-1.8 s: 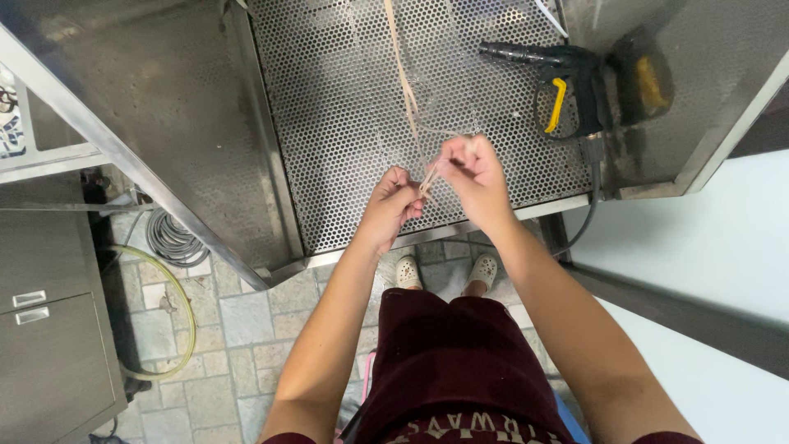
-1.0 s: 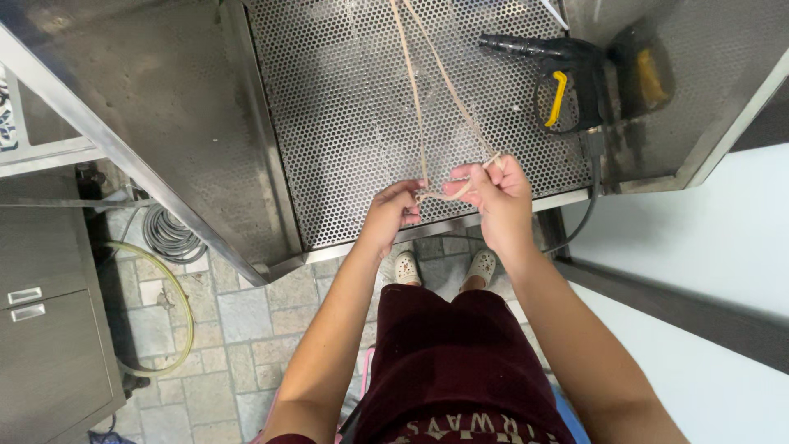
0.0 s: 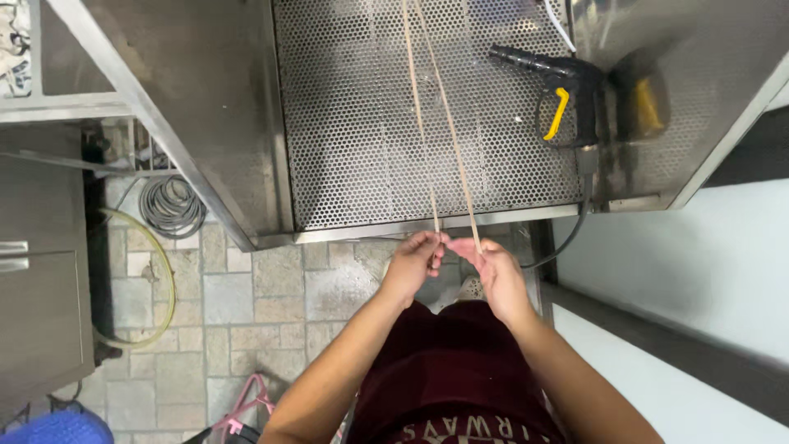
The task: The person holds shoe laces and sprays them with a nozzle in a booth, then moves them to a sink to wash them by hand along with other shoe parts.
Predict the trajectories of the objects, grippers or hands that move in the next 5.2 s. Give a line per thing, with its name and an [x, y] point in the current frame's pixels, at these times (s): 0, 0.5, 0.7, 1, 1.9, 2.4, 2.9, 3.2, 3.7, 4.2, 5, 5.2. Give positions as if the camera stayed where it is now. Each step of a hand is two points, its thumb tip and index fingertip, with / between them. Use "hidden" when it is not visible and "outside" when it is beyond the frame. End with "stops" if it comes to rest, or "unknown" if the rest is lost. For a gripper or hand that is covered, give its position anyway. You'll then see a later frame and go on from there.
beige shoelace: [441, 136] [432, 155] [432, 154] [432, 153] [423, 160] [419, 162] [429, 167] [432, 176] [432, 180] stops
black spray gun with yellow trigger: [570, 83] [570, 83] [570, 83] [570, 83] [570, 83] [546, 89] [618, 309] [586, 411] [540, 427] [523, 410] [518, 408] [506, 398]
left hand: [434, 237]/[445, 241] [451, 281]/[457, 274] [449, 282]/[449, 281] [448, 285]/[444, 286] [441, 300]/[441, 300] [435, 291]/[435, 290] [451, 289]/[454, 286] [454, 290]/[458, 286] [451, 291]/[451, 290] [447, 291]/[446, 292] [446, 295]/[447, 298] [449, 298]/[449, 301]
right hand: [480, 251]/[459, 247] [458, 267]/[449, 257] [458, 273]/[450, 263] [455, 278]/[449, 269] [537, 145]/[582, 110] [545, 142]/[549, 116] [619, 357]/[590, 330] outside/[552, 414] outside outside [525, 437]/outside [514, 426]/[493, 430]

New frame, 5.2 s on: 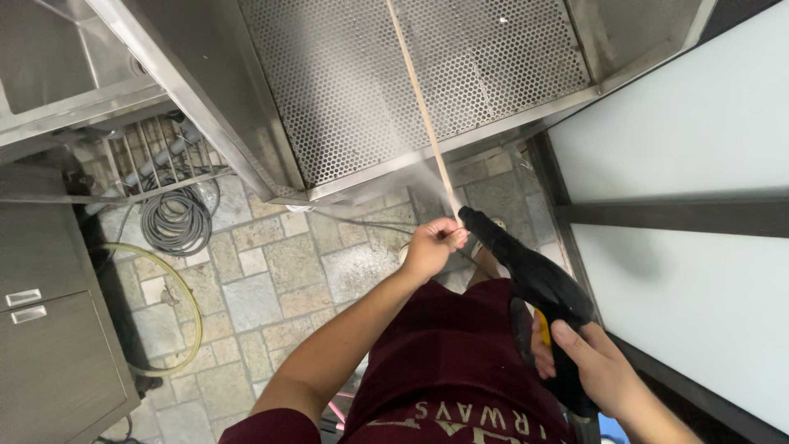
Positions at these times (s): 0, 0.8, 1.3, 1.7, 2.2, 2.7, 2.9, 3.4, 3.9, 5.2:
beige shoelace: [425, 115] [418, 120] [419, 120] [418, 118] [420, 119] [432, 100] [442, 91] [460, 70] [447, 54] [393, 34]
black spray gun with yellow trigger: [542, 286] [543, 235] [538, 209] [538, 181] [540, 156] [485, 153] [496, 126] [527, 113] [525, 109] [509, 59]
left hand: [464, 231]/[465, 234] [458, 237]/[457, 242] [457, 238]/[456, 243] [458, 239]/[457, 244] [460, 242]/[457, 247] [479, 231]/[476, 235] [494, 229]/[491, 229] [537, 214]/[533, 213] [463, 103]/[477, 110] [430, 131]/[440, 145]
right hand: [556, 322]/[535, 336] [553, 266]/[532, 282] [549, 238]/[528, 256] [551, 211]/[526, 230] [550, 190]/[528, 212] [474, 201]/[479, 180] [486, 182]/[494, 161] [520, 176]/[522, 156] [520, 179]/[530, 162] [511, 115]/[531, 150]

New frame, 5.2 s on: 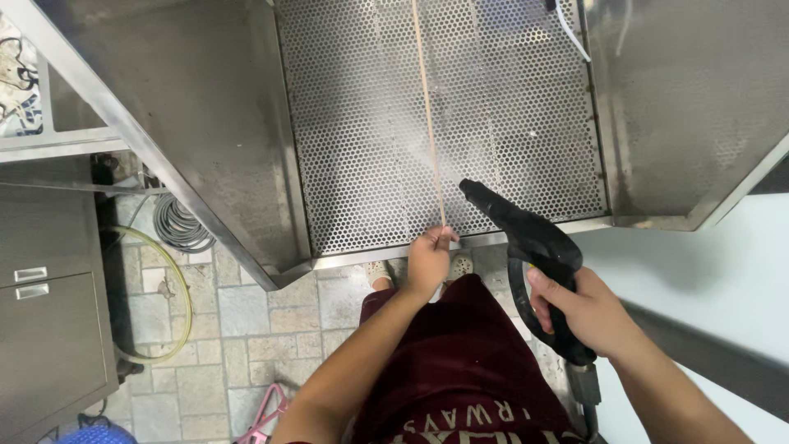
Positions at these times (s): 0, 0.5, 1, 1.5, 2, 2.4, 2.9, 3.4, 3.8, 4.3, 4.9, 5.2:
beige shoelace: [430, 130] [432, 126] [432, 124] [431, 123] [425, 124] [432, 122] [432, 122] [430, 125] [430, 120] [413, 125] [438, 136] [461, 149]
black spray gun with yellow trigger: [538, 244] [566, 159] [562, 138] [544, 160] [519, 215] [528, 226] [566, 209] [561, 274] [611, 157] [563, 119] [570, 111] [570, 111]
left hand: [449, 228]/[456, 241] [453, 229]/[457, 240] [454, 230]/[458, 242] [452, 230]/[456, 243] [448, 229]/[454, 243] [457, 229]/[461, 243] [455, 233]/[461, 245] [455, 232]/[460, 245] [447, 227]/[456, 233] [408, 225]/[413, 226] [488, 319]/[491, 318] [537, 340]/[536, 336]
right hand: [530, 271]/[543, 307] [555, 191]/[558, 221] [550, 168]/[554, 198] [531, 187]/[535, 209] [516, 240]/[531, 272] [524, 254]/[532, 277] [562, 243]/[568, 263] [557, 304]/[556, 318] [600, 195]/[589, 185] [567, 136]/[578, 127] [470, 181]/[472, 168] [463, 235]/[458, 189]

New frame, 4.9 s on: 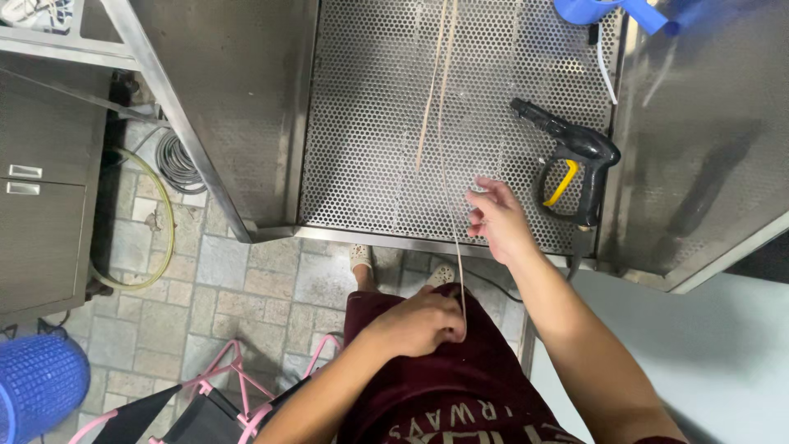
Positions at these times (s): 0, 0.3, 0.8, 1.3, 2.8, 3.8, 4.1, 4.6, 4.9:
beige shoelace: [444, 142] [459, 160] [443, 241] [456, 268] [71, 257] [33, 62] stops
white shoelace: hidden hidden hidden hidden hidden outside [29, 37] outside outside
left hand: [452, 333]/[455, 333] [490, 365]/[490, 362] [451, 230]/[454, 229] [476, 318]/[477, 311] [144, 227]/[162, 229] [37, 71]/[45, 77] [10, 40]/[6, 31] outside [214, 35]/[210, 31]
right hand: [468, 194]/[474, 182] [448, 246]/[455, 199] [472, 336]/[459, 329] [495, 271]/[479, 248] [88, 271]/[79, 261] [197, 163]/[202, 154] [231, 187]/[239, 179] [245, 190]/[252, 182] [256, 165]/[265, 154]

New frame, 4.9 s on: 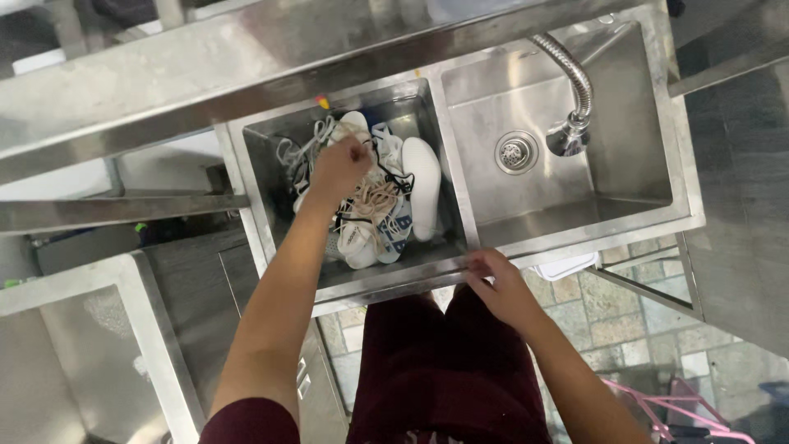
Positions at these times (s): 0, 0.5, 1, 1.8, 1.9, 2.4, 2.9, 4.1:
bunch of insoles and shoelaces: [376, 191] [377, 158] [386, 169] [384, 183] [384, 184] [391, 186] [397, 183] [419, 170]
left hand: [369, 160]/[360, 157] [363, 165]/[321, 145] [366, 177]/[388, 187] [362, 181]/[372, 182] [366, 183]/[375, 179] [382, 194]/[383, 176] [323, 139]/[317, 109] [360, 149]/[355, 149]
right hand: [469, 277]/[470, 260] [406, 153]/[438, 135] [397, 156]/[384, 167] [398, 158]/[387, 169] [397, 157]/[382, 173] [394, 172]/[382, 179] [396, 169]/[388, 175] [436, 170]/[419, 174]

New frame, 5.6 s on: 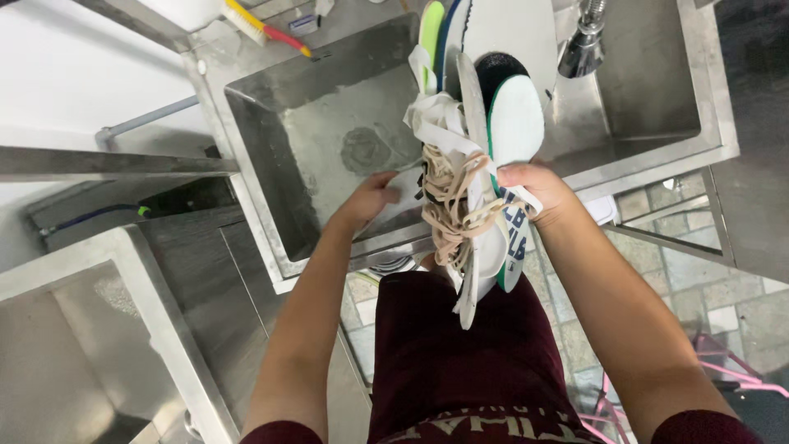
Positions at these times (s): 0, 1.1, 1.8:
bunch of insoles and shoelaces: [475, 166] [525, 74] [405, 78]
left hand: [400, 195]/[410, 182] [406, 55]/[423, 39] [437, 191]/[434, 185]
right hand: [503, 174]/[478, 170] outside [431, 13]/[396, 26]

